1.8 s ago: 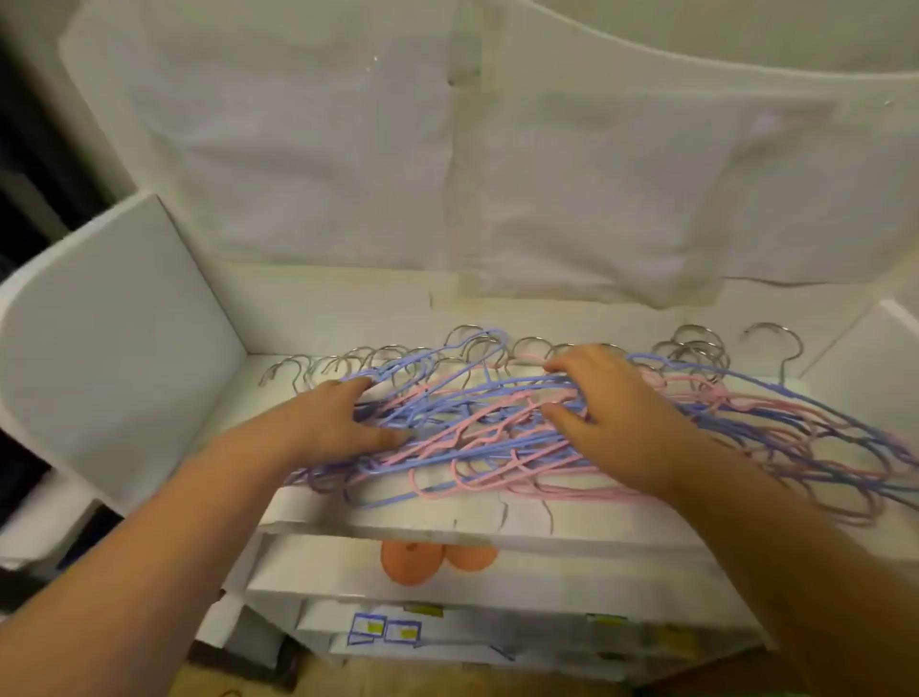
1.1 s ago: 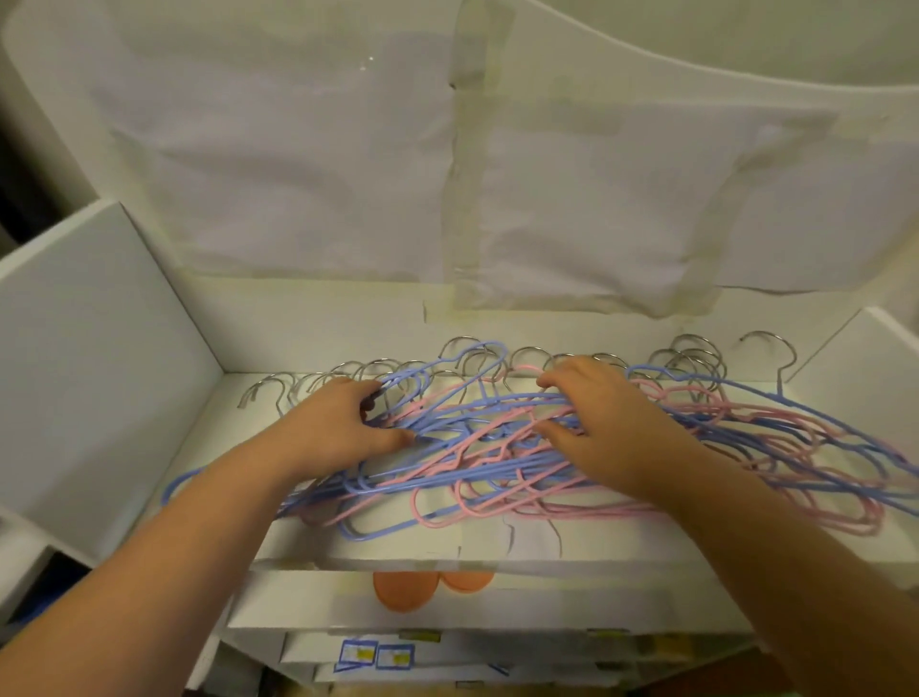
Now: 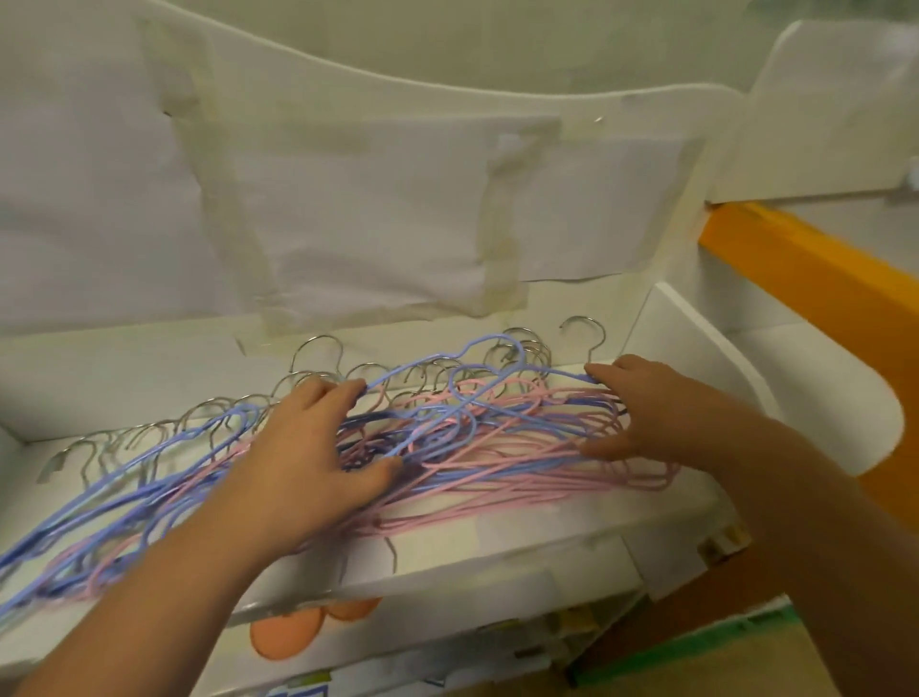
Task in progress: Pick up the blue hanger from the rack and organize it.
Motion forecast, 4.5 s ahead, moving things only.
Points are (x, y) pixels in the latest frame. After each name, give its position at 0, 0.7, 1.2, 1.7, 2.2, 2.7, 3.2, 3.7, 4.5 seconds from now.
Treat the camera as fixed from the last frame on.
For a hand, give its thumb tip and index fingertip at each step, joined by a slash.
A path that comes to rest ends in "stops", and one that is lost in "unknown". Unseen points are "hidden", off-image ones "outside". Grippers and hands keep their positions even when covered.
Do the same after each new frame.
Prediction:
blue hanger: (342, 428) (339, 468) (334, 540) (882, 691) outside outside (830, 381) (827, 389) (828, 388)
blue hanger: (596, 402) (614, 390) (763, 466) outside hidden outside outside outside (844, 383)
left hand: (402, 464)/(369, 374) (415, 496)/(354, 407) (414, 607)/(356, 476) outside outside outside (897, 406)/(842, 363) (899, 405)/(829, 354) outside/(846, 404)
right hand: (575, 457)/(584, 374) (597, 425)/(576, 343) (721, 546)/(734, 407) outside unknown

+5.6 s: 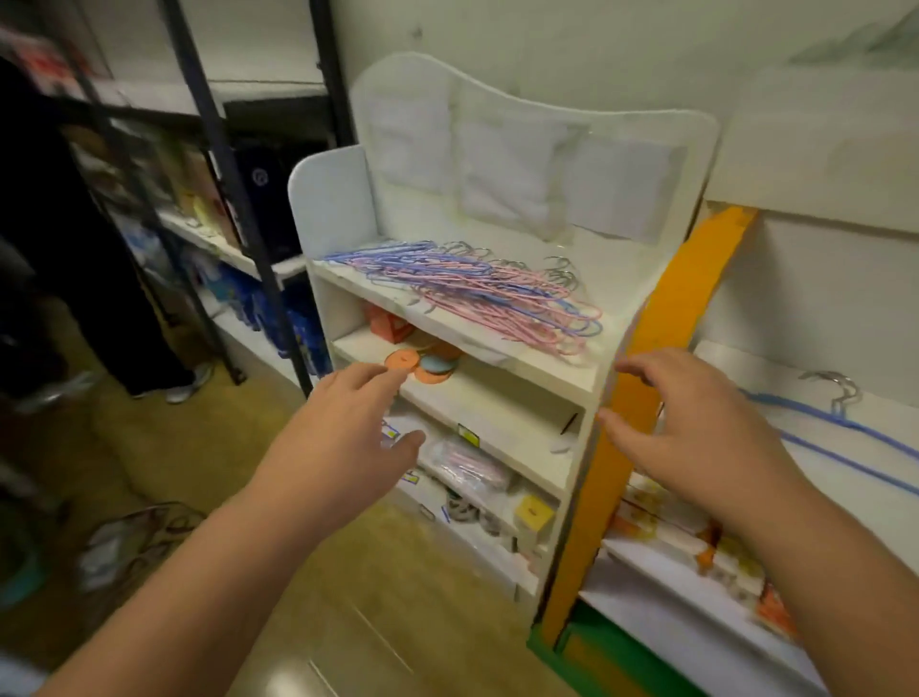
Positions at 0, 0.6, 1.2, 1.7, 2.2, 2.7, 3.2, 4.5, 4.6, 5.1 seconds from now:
blue hanger: hidden hidden (408, 247) (426, 254) (429, 247) (435, 248) (443, 249) (763, 568) (841, 568) (917, 486)
pink hanger: hidden hidden hidden (501, 266) (516, 287) (521, 271) (526, 287) outside outside outside
left hand: (430, 425)/(411, 355) (376, 320)/(370, 280) (414, 265)/(427, 231) (421, 264)/(447, 250) (428, 251)/(449, 243) (438, 255)/(453, 244) (445, 261)/(458, 235) (805, 651)/(841, 555) (906, 658)/(917, 566) outside
right hand: (596, 415)/(608, 365) (472, 305)/(484, 281) (467, 258)/(481, 243) (480, 262)/(504, 253) (503, 307)/(535, 274) (500, 288)/(537, 272) (497, 302)/(545, 285) outside outside outside

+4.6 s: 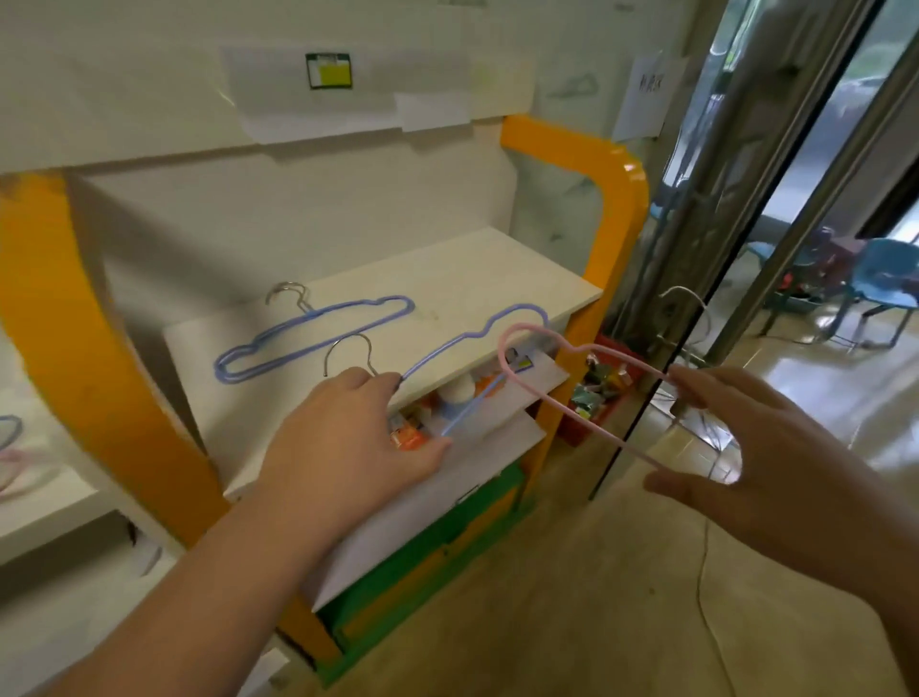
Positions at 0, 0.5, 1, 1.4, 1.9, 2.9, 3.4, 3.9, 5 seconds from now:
blue hanger: (395, 420) (377, 312) (319, 326) (322, 325) (323, 324) (314, 332) stops
pink hanger: (663, 420) (546, 274) (472, 257) (471, 266) (474, 269) (464, 272) stops
left hand: (455, 437)/(413, 379) (411, 323)/(381, 305) (342, 336)/(306, 316) (344, 338)/(311, 311) (344, 336)/(313, 312) (182, 586)/(58, 567) unknown
right hand: (643, 479)/(660, 364) (535, 302)/(537, 244) (475, 275)/(453, 237) (482, 282)/(451, 248) (483, 282)/(452, 252) (317, 409)/(273, 376) outside outside outside

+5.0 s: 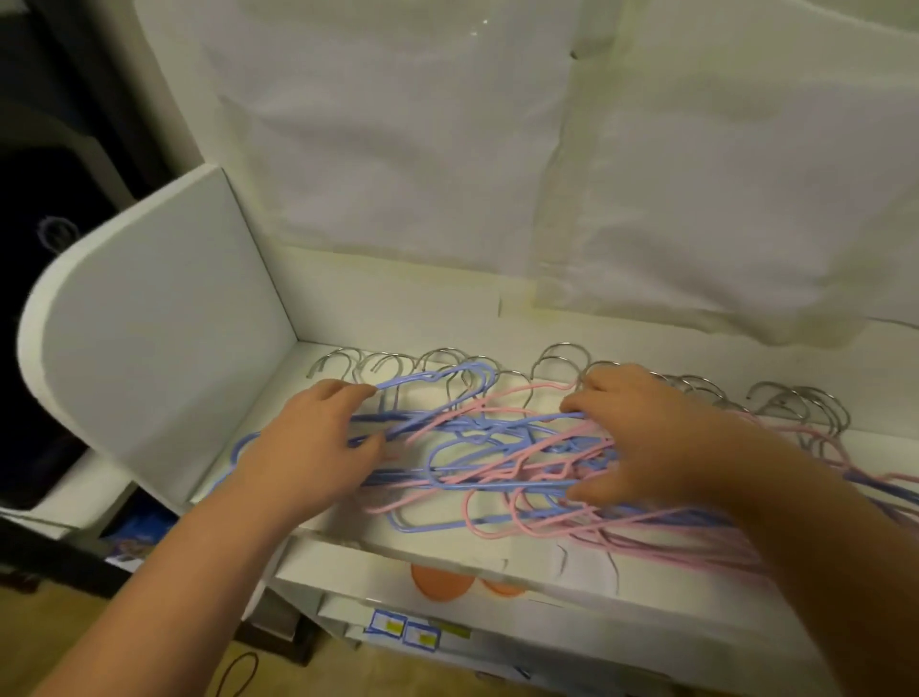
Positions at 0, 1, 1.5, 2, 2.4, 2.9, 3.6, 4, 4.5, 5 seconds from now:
blue hanger: (359, 417) (372, 413) outside hidden hidden outside outside outside outside outside
blue hanger: (589, 446) (746, 497) hidden hidden hidden hidden outside outside outside outside
left hand: (383, 435)/(372, 386) (407, 463)/(387, 368) outside unknown
right hand: (567, 495)/(554, 410) (679, 570)/(696, 430) unknown

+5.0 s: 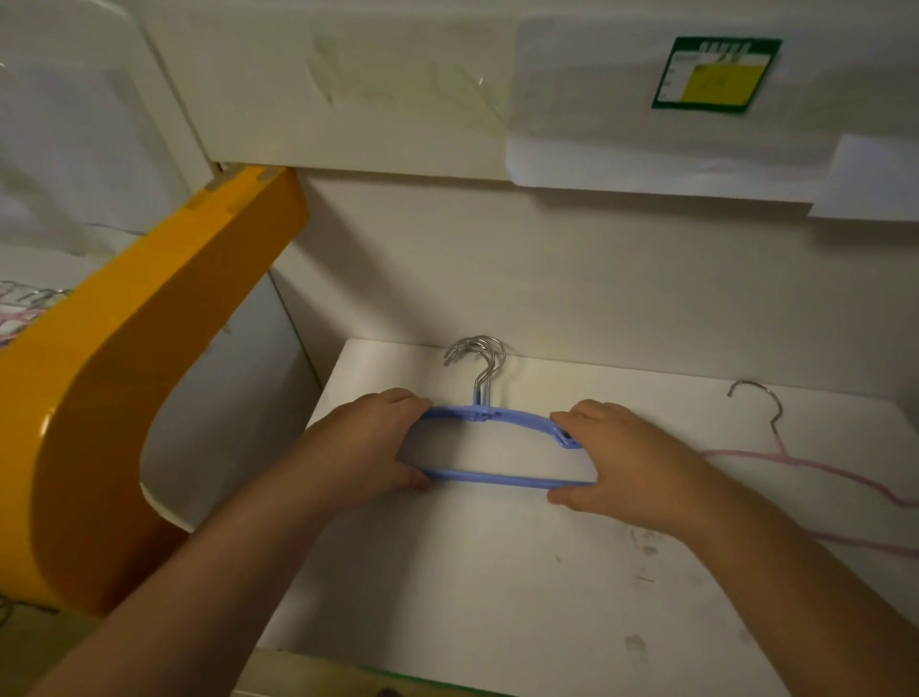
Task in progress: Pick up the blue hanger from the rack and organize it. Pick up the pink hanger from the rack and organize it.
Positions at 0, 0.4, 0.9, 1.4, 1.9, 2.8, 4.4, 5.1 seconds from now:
blue hanger: (478, 446) (478, 445) (483, 447) (479, 447) (477, 447) (481, 447) (487, 447) (456, 466)
blue hanger: (481, 443) (480, 442) (485, 445) (479, 444) (477, 444) (481, 444) (487, 444) (455, 461)
left hand: (433, 474)/(436, 399) (379, 480)/(380, 427) (372, 438)/(353, 428) (329, 442)/(317, 428) (321, 445)/(312, 440) (392, 439)/(380, 431) (344, 435)/(351, 416) outside
right hand: (545, 493)/(552, 437) (563, 494)/(574, 454) (568, 444)/(612, 461) (596, 445)/(606, 456) (605, 443)/(603, 451) (602, 444)/(603, 447) (606, 450)/(603, 439) outside

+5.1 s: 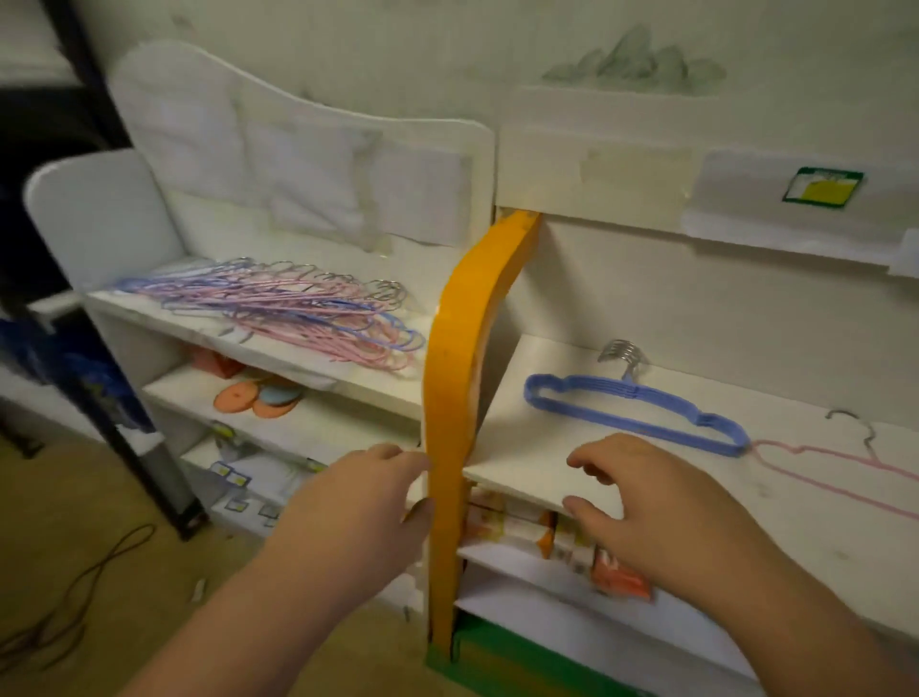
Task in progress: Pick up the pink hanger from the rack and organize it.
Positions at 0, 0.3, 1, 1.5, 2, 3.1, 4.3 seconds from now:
pink hanger: hidden hidden hidden (250, 295) (250, 295) (287, 300) (247, 343)
pink hanger: hidden hidden hidden (278, 283) (280, 288) (296, 277) (256, 330)
left hand: (443, 488)/(446, 444) (152, 538)/(166, 496) (160, 342)/(172, 327) (201, 270)/(214, 267) (213, 272)/(230, 268) (251, 285)/(276, 269) (193, 354)/(229, 292)
right hand: (555, 494)/(552, 450) (319, 538)/(331, 496) (223, 327)/(235, 318) (251, 296)/(276, 274) (243, 297)/(287, 283) (253, 290)/(305, 264) (187, 340)/(294, 302)

